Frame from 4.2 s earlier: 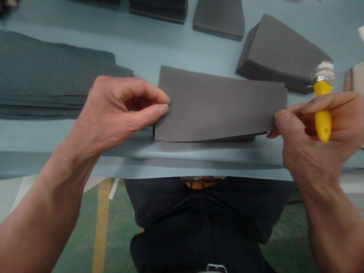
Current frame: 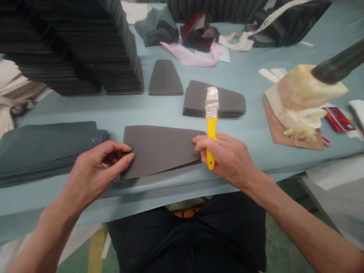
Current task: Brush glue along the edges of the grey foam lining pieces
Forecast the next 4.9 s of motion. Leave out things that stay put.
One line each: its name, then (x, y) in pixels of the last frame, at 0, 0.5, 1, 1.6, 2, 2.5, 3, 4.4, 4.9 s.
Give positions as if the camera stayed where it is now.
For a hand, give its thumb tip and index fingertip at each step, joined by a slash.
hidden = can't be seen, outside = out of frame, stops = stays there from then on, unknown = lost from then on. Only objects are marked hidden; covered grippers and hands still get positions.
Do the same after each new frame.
yellow-handled glue brush: (212, 126) (209, 121) (210, 123) (192, 122) (191, 128) (190, 130) (190, 128) (192, 117) (195, 117)
grey foam lining piece: (162, 149) (162, 149) (173, 145) (163, 147) (166, 146) (163, 148) stops
left hand: (132, 157)/(129, 153) (130, 152)/(131, 148) (175, 152)/(172, 130) (173, 152)/(175, 131) (169, 149)/(161, 126) (160, 142)/(156, 125) (162, 143)/(155, 124) (139, 128)/(139, 111) (164, 132)/(157, 132)
right hand: (205, 147)/(198, 151) (184, 152)/(196, 148) (184, 152)/(195, 148) (177, 139)/(169, 137) (176, 147)/(170, 144) (173, 151)/(170, 146) (171, 149)/(171, 143) (174, 171)/(178, 139) (177, 169)/(182, 139)

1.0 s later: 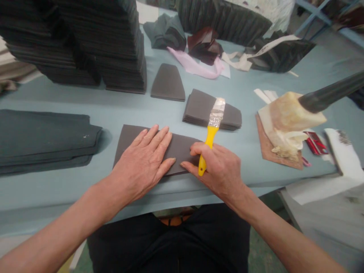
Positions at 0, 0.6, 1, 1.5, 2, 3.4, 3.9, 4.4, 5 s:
yellow-handled glue brush: (212, 134) (194, 131) (192, 136) (191, 137) (191, 136) (194, 126) (197, 126) (203, 126) (213, 128)
grey foam lining piece: (172, 150) (162, 151) (165, 150) (161, 154) (160, 152) (159, 152) (159, 154) stops
left hand: (173, 158)/(172, 135) (171, 158)/(174, 136) (167, 155)/(161, 129) (159, 146)/(156, 127) (161, 147)/(155, 126) (142, 130)/(141, 111) (165, 136)/(156, 135) (182, 139)/(171, 136) (190, 144)/(174, 140)
right hand: (183, 160)/(194, 157) (177, 145)/(169, 142) (175, 153)/(169, 149) (171, 156)/(170, 151) (170, 154)/(169, 148) (170, 177)/(178, 145) (172, 175)/(181, 145) (178, 175)/(186, 145) (180, 174)/(187, 147)

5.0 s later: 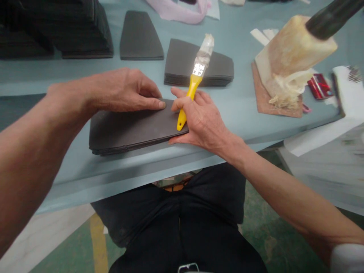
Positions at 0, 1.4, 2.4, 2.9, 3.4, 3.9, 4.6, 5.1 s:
yellow-handled glue brush: (195, 82) (194, 74) (157, 94) (159, 97) (156, 98) (157, 96) hidden hidden
grey foam lining piece: (142, 126) (134, 124) (126, 118) (132, 121) (120, 127) stops
dark teal fabric panel: (14, 108) (14, 108) (14, 108) (14, 108) outside outside hidden hidden
left hand: (168, 104)/(155, 108) (148, 99)/(151, 90) (133, 116)/(137, 100) (129, 118)/(133, 102) (32, 136)/(16, 124) outside/(3, 119) unknown
right hand: (168, 142)/(170, 112) (160, 129)/(167, 101) (145, 118)/(136, 115) (145, 118)/(137, 117) (144, 119)/(139, 119) (145, 120)/(141, 119) unknown

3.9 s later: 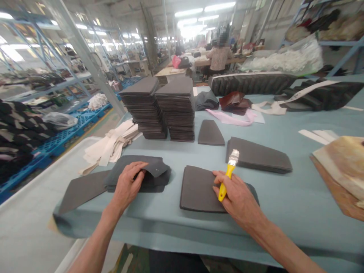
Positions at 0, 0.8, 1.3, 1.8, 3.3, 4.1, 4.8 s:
yellow-handled glue brush: (229, 173) (181, 188) (147, 193) (73, 236) (245, 215) (284, 182) (277, 185)
dark teal fabric panel: (141, 166) (150, 217) (117, 221) outside (212, 255) (227, 189) (219, 192)
left hand: (142, 170)/(148, 167) (137, 210)/(140, 199) (108, 260)/(83, 239) unknown
right hand: (217, 186)/(215, 185) (155, 201)/(173, 195) (139, 213)/(137, 213) outside (238, 228)/(239, 241) (259, 181)/(271, 185) (255, 187)/(269, 190)

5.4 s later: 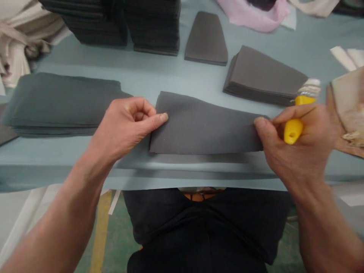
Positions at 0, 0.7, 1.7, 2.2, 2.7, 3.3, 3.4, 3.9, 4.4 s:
yellow-handled glue brush: (301, 111) (295, 107) (289, 108) (327, 114) (328, 123) (288, 119) (288, 120) (322, 113) outside
right hand: (254, 121)/(271, 127) (252, 120)/(270, 123) (246, 123)/(264, 122) (280, 125)/(296, 129) (286, 130)/(307, 131) (256, 127)/(274, 125) (256, 127)/(272, 126) (282, 120)/(298, 120) outside

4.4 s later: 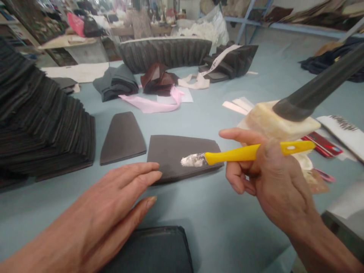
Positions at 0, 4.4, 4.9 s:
yellow-handled glue brush: (242, 154) outside (216, 149)
left hand: (145, 204)/(161, 177) (158, 162)/(161, 157) (146, 154)/(160, 155)
right hand: (265, 131)/(216, 137) outside (217, 130)/(212, 147)

